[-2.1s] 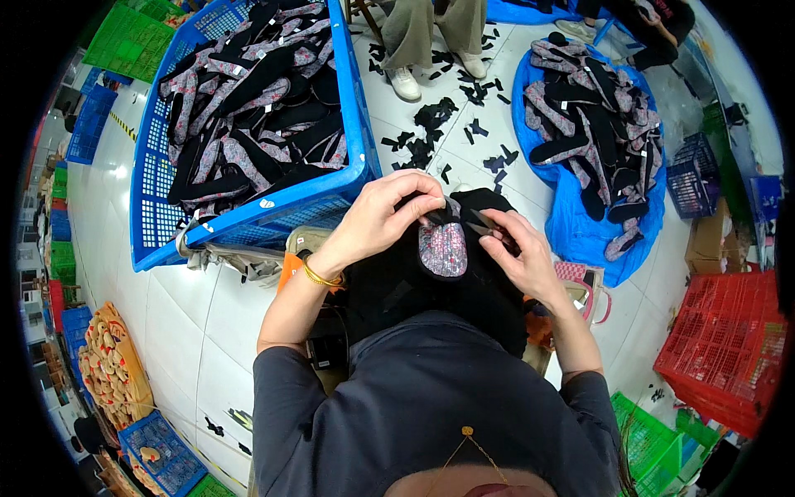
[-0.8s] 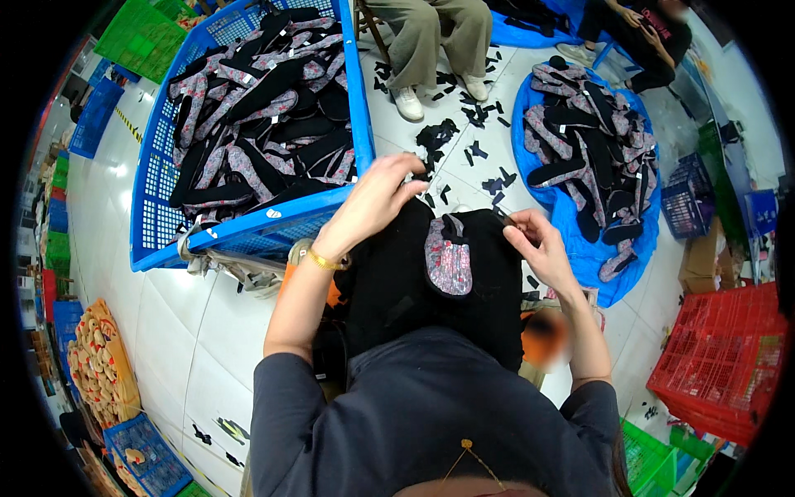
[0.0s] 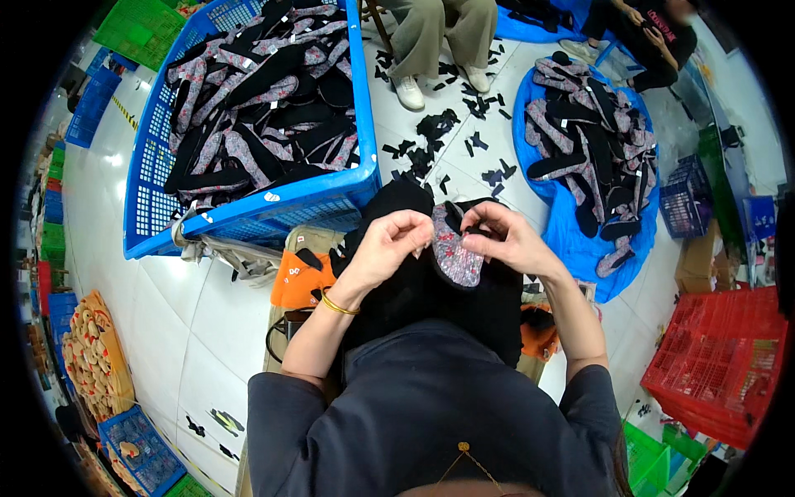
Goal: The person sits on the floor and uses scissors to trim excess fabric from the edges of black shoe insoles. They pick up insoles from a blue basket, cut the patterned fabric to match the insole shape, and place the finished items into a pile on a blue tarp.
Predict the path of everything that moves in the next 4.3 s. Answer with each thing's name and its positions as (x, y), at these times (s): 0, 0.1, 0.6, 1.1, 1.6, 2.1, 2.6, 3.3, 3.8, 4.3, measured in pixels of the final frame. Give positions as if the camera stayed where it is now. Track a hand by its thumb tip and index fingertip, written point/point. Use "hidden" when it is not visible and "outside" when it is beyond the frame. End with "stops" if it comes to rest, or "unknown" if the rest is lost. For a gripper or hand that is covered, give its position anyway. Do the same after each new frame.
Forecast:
small dark thread snips: (486, 230) (492, 224) (514, 230) (568, 172) (566, 164) (569, 189) (522, 249) (507, 206) (535, 210) (556, 213)
floral slipper with black sole: (456, 247) (456, 247) (465, 259) (496, 196) (510, 189) (535, 165) (448, 179) (455, 230) (492, 226) hidden
left hand: (430, 230)/(434, 231) (423, 227)/(428, 228) (458, 271)/(469, 232) (516, 216)/(515, 190) (518, 190)/(517, 180) (521, 216)/(522, 201) (478, 199)/(492, 195) (469, 248)/(484, 251) (449, 243)/(454, 216) (324, 173)/(337, 157)
right hand: (465, 245)/(464, 227) (470, 243)/(468, 229) (489, 242)/(492, 238) (554, 189)/(562, 158) (573, 173)/(570, 163) (560, 201)/(532, 192) (494, 255)/(519, 216) (502, 211)/(504, 200) (538, 189)/(533, 186) (539, 199)/(535, 192)

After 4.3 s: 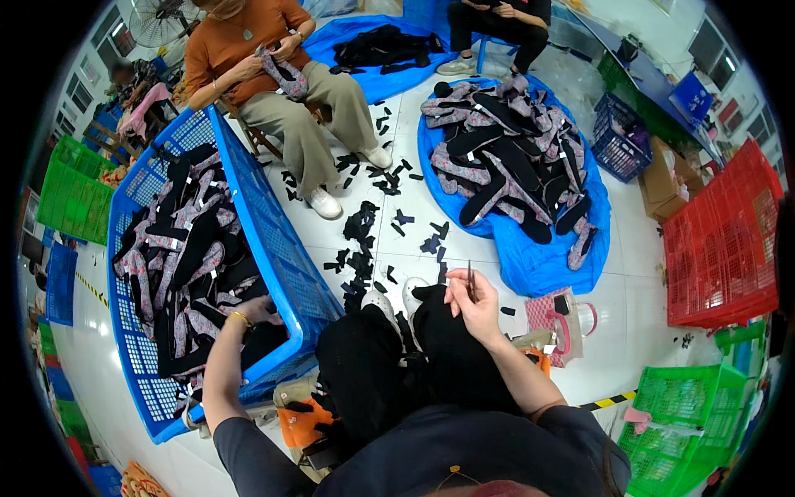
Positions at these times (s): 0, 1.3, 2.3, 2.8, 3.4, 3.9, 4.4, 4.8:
small dark thread snips: (471, 283) (468, 262) (451, 260) (435, 264) (440, 266) (434, 306) (428, 303) (426, 297)
floral slipper with black sole: hidden (185, 252) (410, 273) (404, 300) (409, 300) (413, 352) (406, 354) (401, 368)
left hand: (273, 331)/(276, 310) (189, 255)/(181, 247) (379, 325)/(356, 289) (416, 352)/(409, 316) (421, 365)/(417, 326) (395, 357)/(406, 335) (405, 351)/(410, 329) (387, 345)/(396, 335)
right hand: (448, 281)/(442, 276) (451, 269)/(445, 267) (421, 278)/(418, 273) (411, 279)/(414, 277) (425, 274)/(431, 254) (416, 318)/(414, 323) (411, 314)/(411, 322) (421, 312)/(419, 293)

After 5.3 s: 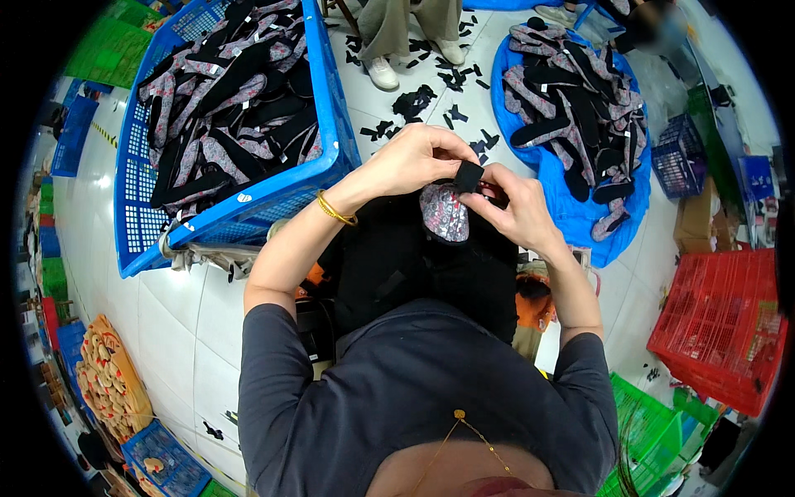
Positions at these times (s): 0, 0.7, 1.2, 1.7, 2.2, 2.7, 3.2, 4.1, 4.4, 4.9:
small dark thread snips: (489, 191) (493, 176) (458, 188) (442, 192) (513, 172) (513, 198) (502, 178) (485, 178) (514, 152) (533, 158)
floral slipper with black sole: (445, 211) (447, 219) (440, 226) (442, 224) (438, 201) (472, 177) (431, 202) (436, 222) (461, 197) (477, 217)
left hand: (463, 170)/(472, 164) (440, 210)/(454, 187) (441, 224)/(440, 196) (445, 228)/(439, 198) (443, 186)/(446, 173) (439, 219)/(446, 191) (428, 211)/(450, 206) (430, 235)/(452, 229) (451, 230)/(442, 202) (475, 241)/(474, 221)
right hand: (468, 202)/(480, 184) (493, 188)/(499, 180) (459, 202)/(473, 180) (446, 203)/(461, 180) (500, 182)/(496, 182) (472, 208)/(483, 198) (496, 192)/(499, 175) (478, 185)/(482, 172) (512, 165)/(505, 153) (523, 166)/(500, 167)

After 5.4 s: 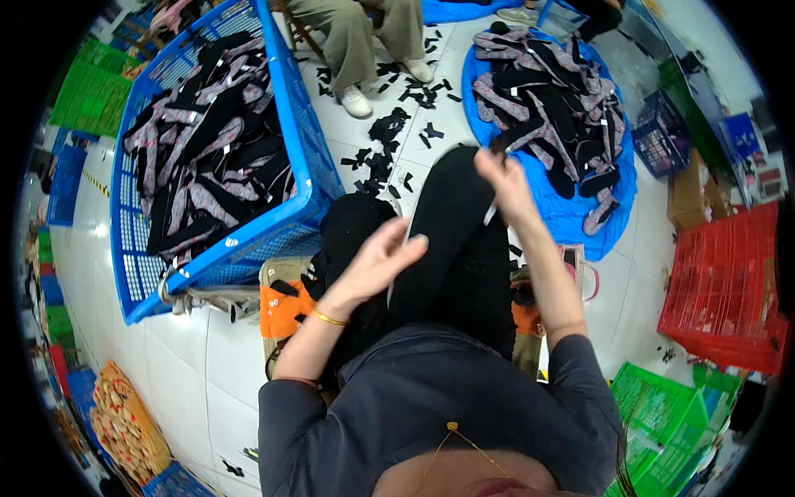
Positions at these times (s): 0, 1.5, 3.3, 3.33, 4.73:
small dark thread snips: (501, 148) (501, 163) (445, 202) stops
floral slipper with black sole: hidden (240, 106) (382, 236) (382, 235) (397, 240)
left hand: (420, 241)/(422, 214) (225, 85)/(223, 77) (376, 191)/(379, 189) (378, 190)/(381, 187) (383, 216)/(390, 199)
right hand: (491, 151)/(482, 159) (479, 160)/(471, 158) (438, 220)/(441, 198) (437, 219)/(439, 197) (444, 212)/(448, 199)

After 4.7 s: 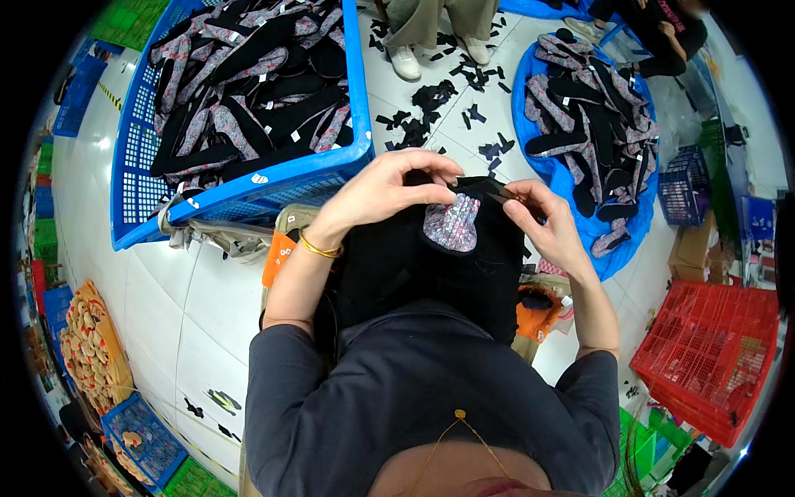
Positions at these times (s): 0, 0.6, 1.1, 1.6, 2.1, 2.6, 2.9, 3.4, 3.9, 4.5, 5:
small dark thread snips: (507, 196) (487, 192) (519, 193) (493, 196) (488, 208) (485, 211) (499, 189) (488, 196) (505, 181) (489, 215) (483, 199)
floral slipper with black sole: (452, 221) (451, 223) (453, 222) (456, 227) (457, 234) (455, 240) (457, 238) (456, 232) (457, 229) (455, 241) (456, 242)
left hand: (447, 194)/(456, 178) (455, 185)/(453, 176) (438, 154)/(435, 145) (452, 217)/(467, 181) (454, 228)/(467, 184) (456, 239)/(469, 189) (458, 219)/(469, 198) (462, 185)/(462, 183) (454, 180)/(451, 164) (461, 246)/(469, 198) (465, 247)/(465, 193)
right hand: (506, 206)/(508, 193) (486, 204)/(496, 187) (513, 196)/(517, 192) (490, 209)/(501, 192) (485, 223)/(498, 202) (483, 224)/(494, 210) (505, 200)/(509, 200) (495, 197)/(504, 206) (516, 184)/(508, 197) (489, 232)/(501, 205) (481, 209)/(494, 197)

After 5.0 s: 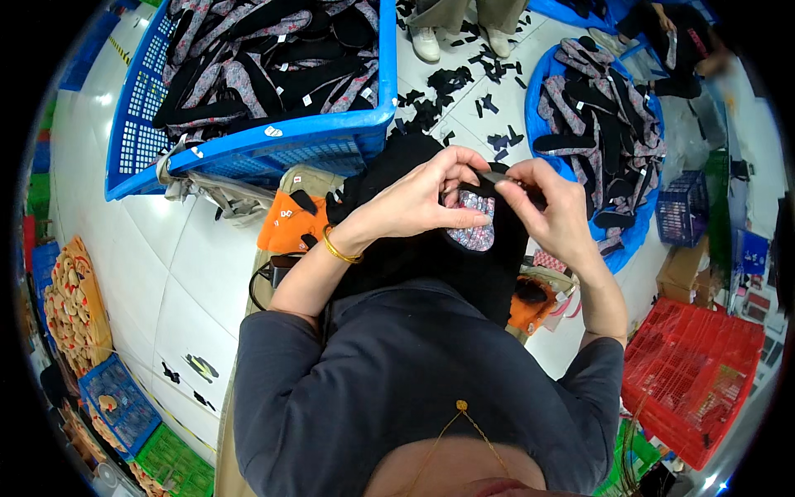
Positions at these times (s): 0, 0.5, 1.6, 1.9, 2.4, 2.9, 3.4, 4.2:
small dark thread snips: (503, 180) (497, 172) (515, 122) (522, 145) (531, 181) (538, 213) (526, 185) (593, 140)
floral slipper with black sole: (470, 219) (474, 207) (474, 215) (495, 170) (532, 168) (468, 179) (465, 184) (523, 163)
left hand: (480, 225)/(484, 172) (459, 160)/(460, 149) (475, 183)/(481, 174) (498, 256)/(508, 236) (498, 245)/(516, 211) (477, 181)/(494, 175) (470, 194)/(479, 175) (479, 189)/(480, 139)
right hand: (501, 188)/(513, 180) (505, 175)/(511, 180) (528, 125)/(525, 134) (517, 211)/(500, 228) (550, 208)/(502, 189) (522, 210)/(534, 189) (519, 186)/(532, 175) (570, 135)/(569, 152)

